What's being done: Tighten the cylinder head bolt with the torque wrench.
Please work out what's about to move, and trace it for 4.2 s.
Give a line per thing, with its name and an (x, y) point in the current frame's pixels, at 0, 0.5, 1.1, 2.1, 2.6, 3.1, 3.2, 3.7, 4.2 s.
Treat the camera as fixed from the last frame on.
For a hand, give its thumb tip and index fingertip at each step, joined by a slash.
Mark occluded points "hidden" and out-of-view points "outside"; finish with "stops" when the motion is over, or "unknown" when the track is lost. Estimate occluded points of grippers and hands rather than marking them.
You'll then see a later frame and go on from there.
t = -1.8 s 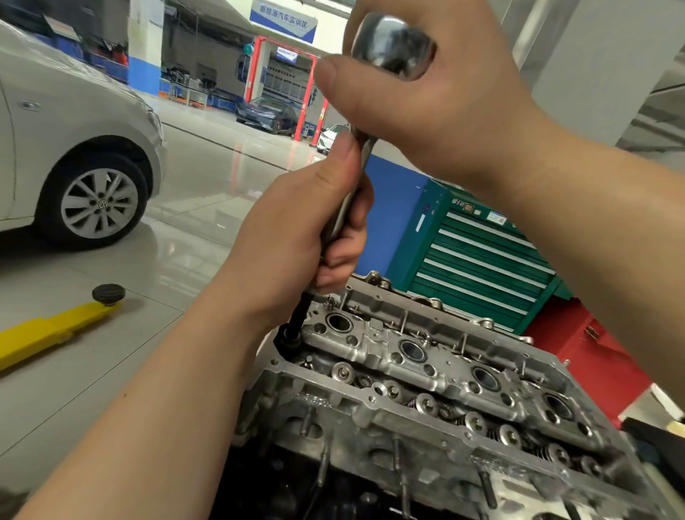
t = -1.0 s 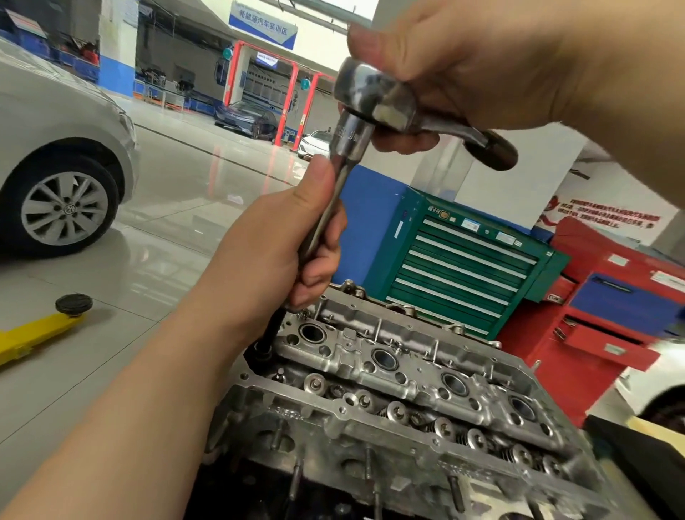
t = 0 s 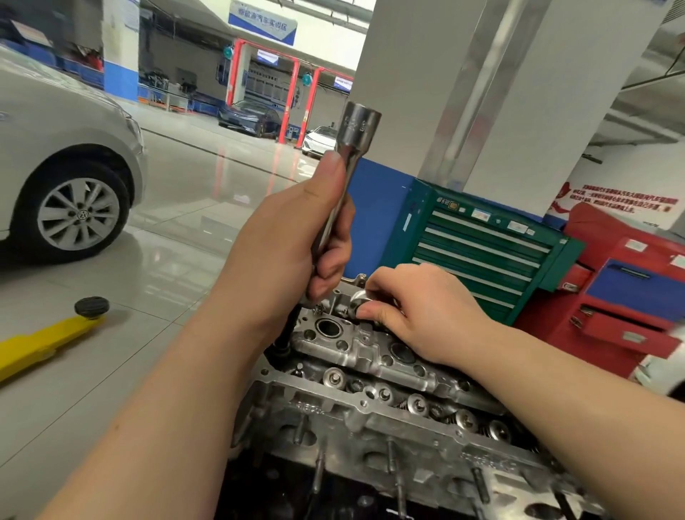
ratchet wrench with black and red handle: (366, 305) (404, 323) (473, 357) stops
steel extension bar with bit socket: (323, 234) (318, 233) (314, 203) (323, 231) (313, 207) (322, 230) (320, 229) (320, 219) (312, 205)
left hand: (332, 152)/(339, 232) (345, 184)/(329, 165) (363, 199)/(346, 156) (356, 200)/(345, 165) (344, 195)/(333, 149) (349, 201)/(347, 170) (339, 195)/(344, 152) (352, 198)/(344, 147) (350, 203)/(335, 144)
right hand: (355, 305)/(370, 296) (300, 295)/(284, 272) (274, 316)/(289, 280) (272, 321)/(282, 280) (272, 307)/(279, 271) (287, 297)/(284, 267) (290, 304)/(282, 275) (280, 313)/(282, 286) (272, 325)/(280, 290)

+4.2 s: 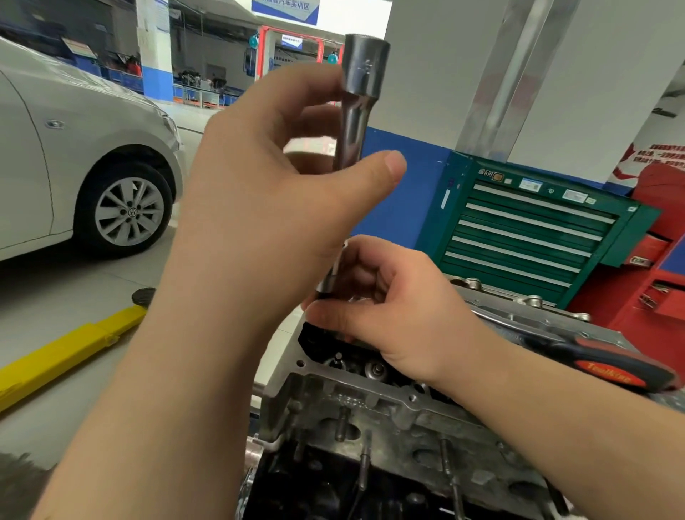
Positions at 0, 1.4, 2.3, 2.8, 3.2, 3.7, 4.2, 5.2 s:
steel extension bar with bit socket: (345, 172) (346, 189) (352, 204) (349, 210) stops
left hand: (390, 164)/(368, 93) (389, 166)/(381, 122) (368, 164)/(381, 122) (392, 163)/(372, 116) (373, 167)/(361, 113) (360, 180)/(349, 147) (365, 180)/(360, 144) (347, 169)/(375, 173)
right hand: (306, 312)/(313, 274) (309, 300)/(313, 268) (326, 283)/(313, 255) (310, 291)/(319, 263) (313, 297)/(311, 264) (311, 296)/(326, 260) (306, 299)/(317, 267) (321, 297)/(322, 276)

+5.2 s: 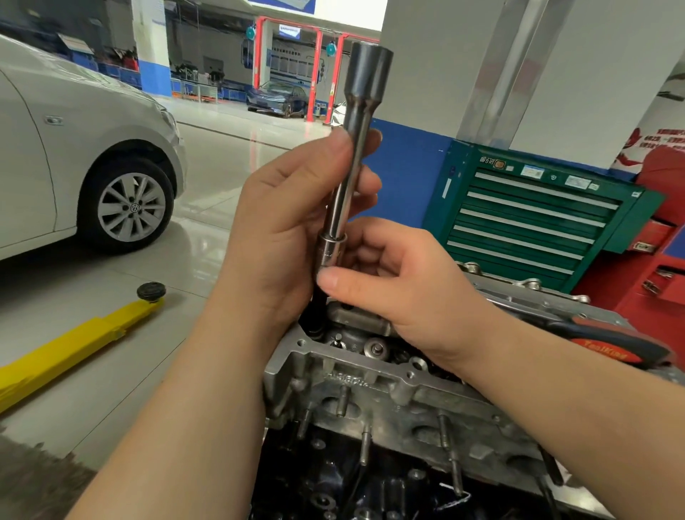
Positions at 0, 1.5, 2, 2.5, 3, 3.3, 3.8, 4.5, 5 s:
ratchet wrench with black and red handle: (554, 326) (554, 326) (554, 326) (554, 326) (554, 326) (554, 326) (539, 299) (520, 264) outside
steel extension bar with bit socket: (342, 193) (342, 194) (348, 201) (342, 197) (343, 199) (352, 204) (346, 198) (349, 203) (348, 189)
left hand: (342, 150)/(370, 155) (348, 139)/(347, 149) (362, 157)/(347, 151) (345, 145)/(336, 118) (353, 147)/(335, 104) (379, 166)/(365, 136) (365, 158)/(372, 143) (353, 114)/(401, 114) (352, 108)/(401, 109)
right hand: (319, 279)/(321, 259) (304, 286)/(316, 255) (313, 273)/(321, 248) (324, 269)/(311, 243) (327, 265)/(312, 240) (309, 275)/(316, 249) (383, 245)/(379, 224) (450, 221)/(455, 238) outside/(484, 70)

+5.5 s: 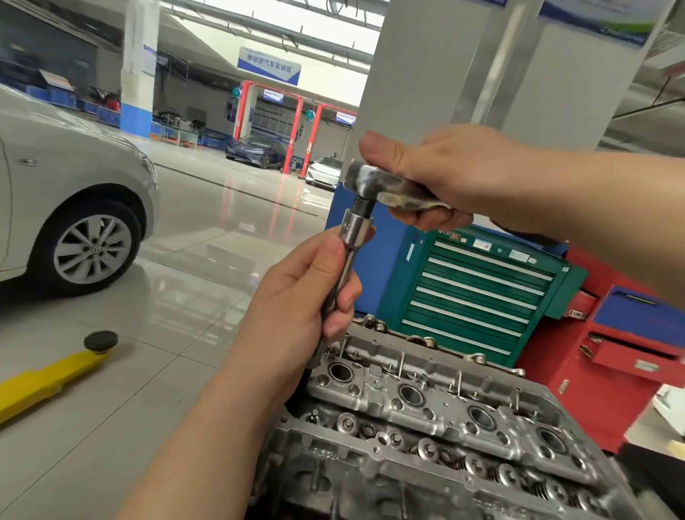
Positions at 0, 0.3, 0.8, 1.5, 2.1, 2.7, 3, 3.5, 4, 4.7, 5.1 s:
ratchet wrench with black and red handle: (444, 204) (433, 209) (415, 202) (415, 203) (356, 220) (347, 215) (352, 208) (342, 210) (358, 218) (373, 220) hidden
left hand: (336, 238)/(371, 233) (332, 236)/(364, 232) (330, 235)/(363, 241) (335, 239)/(372, 236) (324, 231)/(359, 273) (319, 228)/(349, 282) (324, 229)/(350, 285) (329, 240)/(346, 296) (327, 228)/(361, 290) (296, 228)/(325, 252) unknown
right hand: (352, 136)/(414, 220) (348, 137)/(400, 230) (334, 135)/(381, 215) (358, 185)/(402, 231) (320, 157)/(365, 209) (329, 166)/(330, 190) (346, 166)/(329, 197) (299, 237)/(307, 187) (296, 197)/(332, 196) (312, 200)/(352, 203) unknown

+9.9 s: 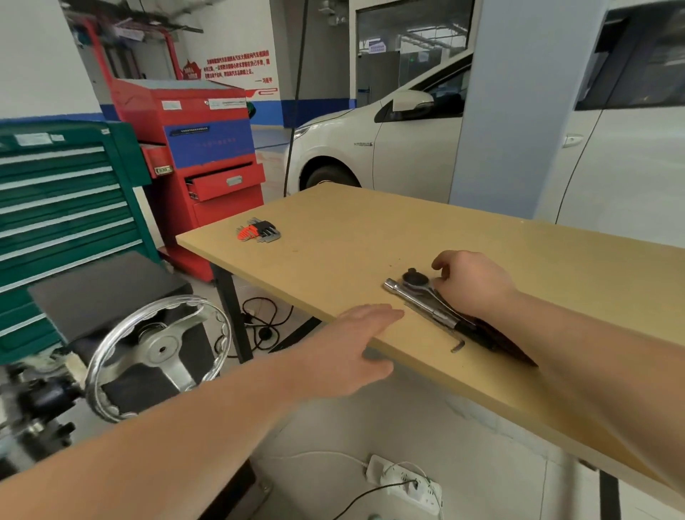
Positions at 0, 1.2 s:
ratchet wrench with black and red handle: (469, 316) (429, 277)
left hand: (393, 357)/(403, 303) (88, 412)/(99, 369)
right hand: (435, 276)/(433, 265) (416, 295)/(418, 276)

